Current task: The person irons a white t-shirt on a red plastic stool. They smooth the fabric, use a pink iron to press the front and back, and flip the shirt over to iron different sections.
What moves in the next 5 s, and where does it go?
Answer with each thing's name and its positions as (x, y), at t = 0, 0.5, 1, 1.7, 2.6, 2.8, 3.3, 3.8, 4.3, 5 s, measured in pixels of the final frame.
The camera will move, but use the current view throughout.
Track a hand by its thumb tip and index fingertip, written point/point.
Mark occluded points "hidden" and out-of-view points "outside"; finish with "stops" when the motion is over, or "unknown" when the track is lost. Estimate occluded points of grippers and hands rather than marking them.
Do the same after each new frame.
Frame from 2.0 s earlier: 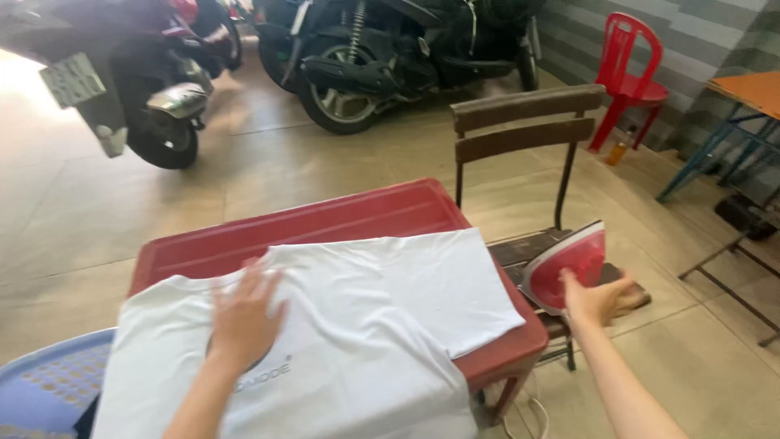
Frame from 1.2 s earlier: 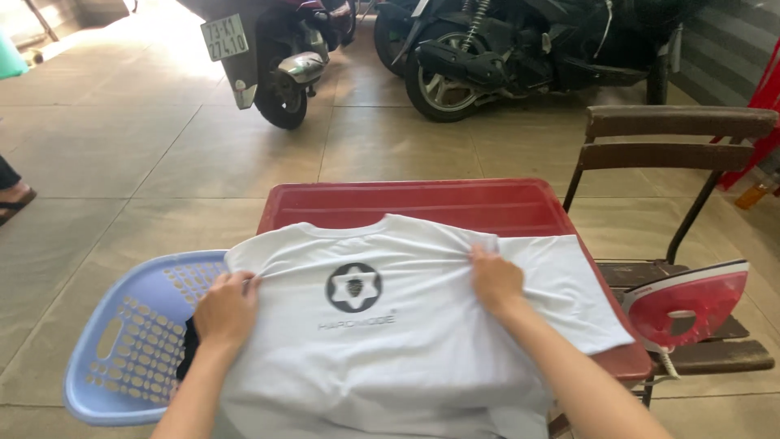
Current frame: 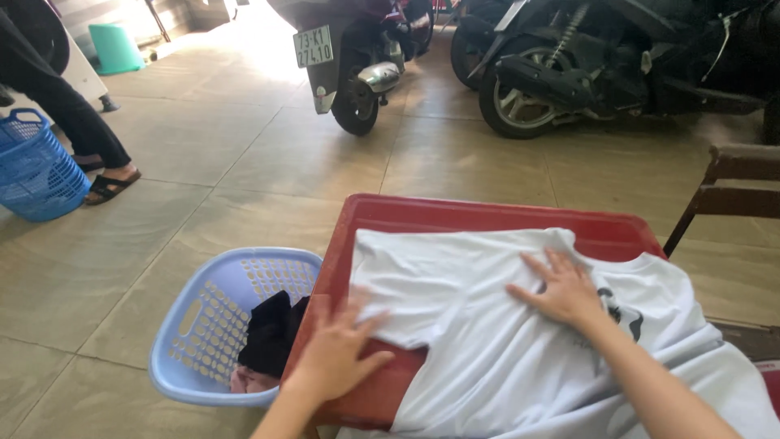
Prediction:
white t-shirt with black logo: (567, 354) (578, 351) (569, 346) (574, 339) (572, 341) (566, 353) stops
pink iron: (770, 384) (770, 384) (770, 384) (770, 384) (770, 384) (770, 384) (770, 384) outside (731, 264) (393, 311)
left hand: (391, 358)/(390, 314) (409, 330)/(405, 320) (360, 243)/(351, 259) (422, 278)/(430, 258) (376, 259)/(372, 235) (388, 255)/(384, 223) (399, 281)/(379, 248) (422, 288)/(406, 248) (359, 303)/(348, 275) (364, 362)/(365, 356)
right hand: (507, 288)/(523, 253) (427, 319)/(423, 288) (413, 371)/(405, 308) (419, 357)/(409, 331) (362, 404)/(334, 392) (403, 391)/(392, 362) outside outside (711, 235)/(751, 224) (363, 311)/(385, 282)

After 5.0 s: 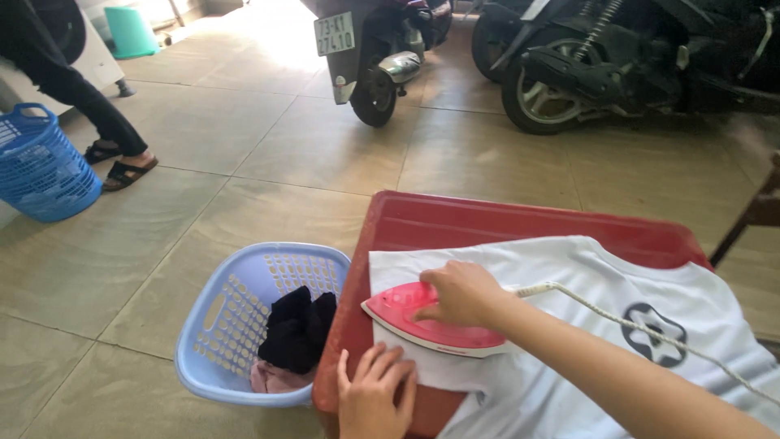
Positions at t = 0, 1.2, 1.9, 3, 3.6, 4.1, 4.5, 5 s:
white t-shirt with black logo: (615, 360) (615, 360) (615, 360) (613, 381) (622, 378) (594, 353) (590, 360) (556, 358)
pink iron: (436, 320) (418, 337) (424, 342) (752, 244) outside outside outside outside
left hand: (414, 375)/(414, 369) (379, 360)/(343, 333) (405, 371)/(352, 323) (398, 366)/(396, 360) (497, 335)/(490, 344) (432, 282)/(411, 265) (432, 298)/(417, 265) (427, 315)/(435, 298)
right hand: (411, 321)/(431, 290) (397, 345)/(420, 310) (397, 347)/(420, 312) (719, 217)/(757, 218) outside outside outside outside

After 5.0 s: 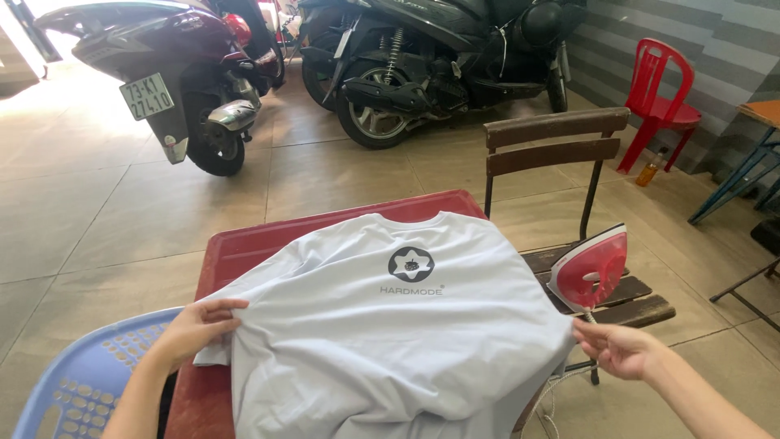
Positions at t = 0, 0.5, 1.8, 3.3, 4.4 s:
white t-shirt with black logo: (396, 323) (394, 315) (289, 108) (360, 284) (371, 309)
left hand: (240, 324)/(249, 307) (157, 272)/(157, 265) outside (168, 368)/(169, 363) (171, 329)/(175, 342)
right hand: (576, 326)/(573, 326) (614, 175)/(611, 178) outside (532, 271)/(540, 262) (523, 262)/(508, 284)

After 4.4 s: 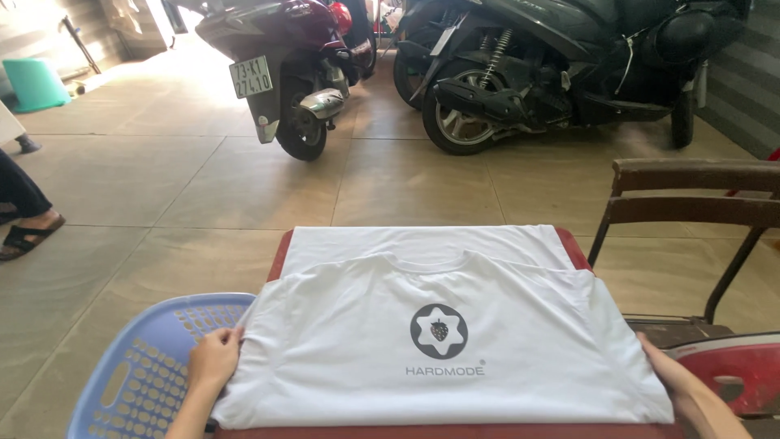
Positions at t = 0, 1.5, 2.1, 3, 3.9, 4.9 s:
white t-shirt with black logo: (439, 348) (436, 349) (432, 348) (452, 346) (455, 339) (451, 328)
left hand: (239, 328)/(240, 341) (221, 367)/(220, 376) (417, 291)/(425, 271) (590, 325)/(580, 311) (599, 299)/(593, 285) (504, 304)/(515, 284)
right hand: (635, 334)/(607, 354) (663, 336)/(696, 336) (669, 344)/(657, 339) (718, 350)/(723, 347) (595, 310)/(624, 287) (502, 333)/(520, 298)

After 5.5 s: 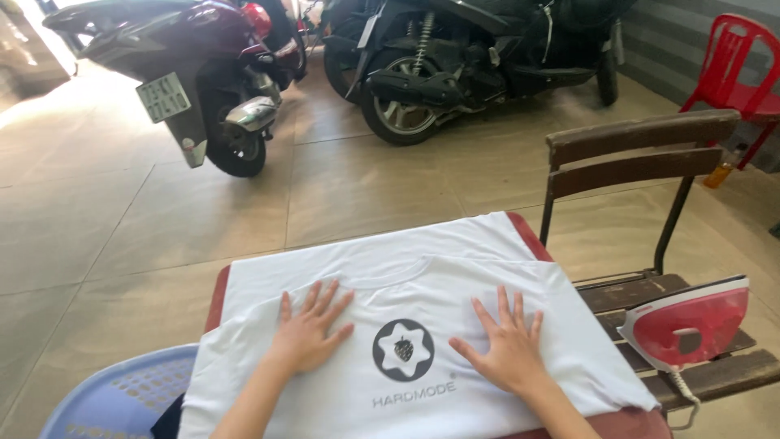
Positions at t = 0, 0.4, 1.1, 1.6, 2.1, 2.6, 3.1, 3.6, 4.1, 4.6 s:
pink iron: (686, 326) (686, 326) (686, 326) (691, 328) (677, 312) (537, 354) (523, 371) (537, 402) (550, 288) (481, 302)
left hand: (355, 327)/(356, 292) (323, 318)/(314, 284) outside/(292, 389) (453, 402)/(442, 347) outside/(480, 369) (416, 372)/(405, 333) (322, 361)/(301, 326) (319, 363)/(298, 327) (317, 357)/(297, 324) (313, 354)/(295, 320)
right hand: (448, 349)/(465, 303) (399, 437)/(389, 371) (520, 386)/(545, 343) (681, 352)/(732, 358) (686, 312)/(687, 309) (500, 352)/(536, 339) (493, 338)/(533, 361) outside/(555, 390) (498, 265)/(549, 270) (435, 299)/(481, 291)

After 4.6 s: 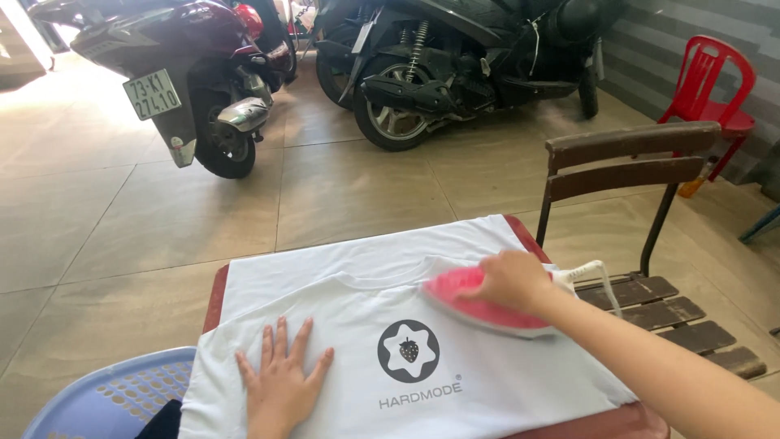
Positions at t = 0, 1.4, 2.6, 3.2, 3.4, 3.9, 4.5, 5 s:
pink iron: (494, 300) (421, 336) (329, 336) (318, 292) (266, 348) (270, 339) (263, 348) outside
left hand: (330, 352)/(309, 319) (290, 347)/(259, 322) (226, 378)/(204, 343) (210, 381)/(194, 349) (206, 379)/(195, 349) (194, 380)/(187, 346) (193, 377)/(191, 344) (195, 367)/(189, 347)
right hand: (452, 296)/(496, 289) (390, 342)/(434, 320) (308, 342)/(364, 328) (290, 289)/(336, 271) (256, 351)/(308, 327) (253, 349)/(306, 320) (244, 368)/(285, 321) outside/(304, 409)

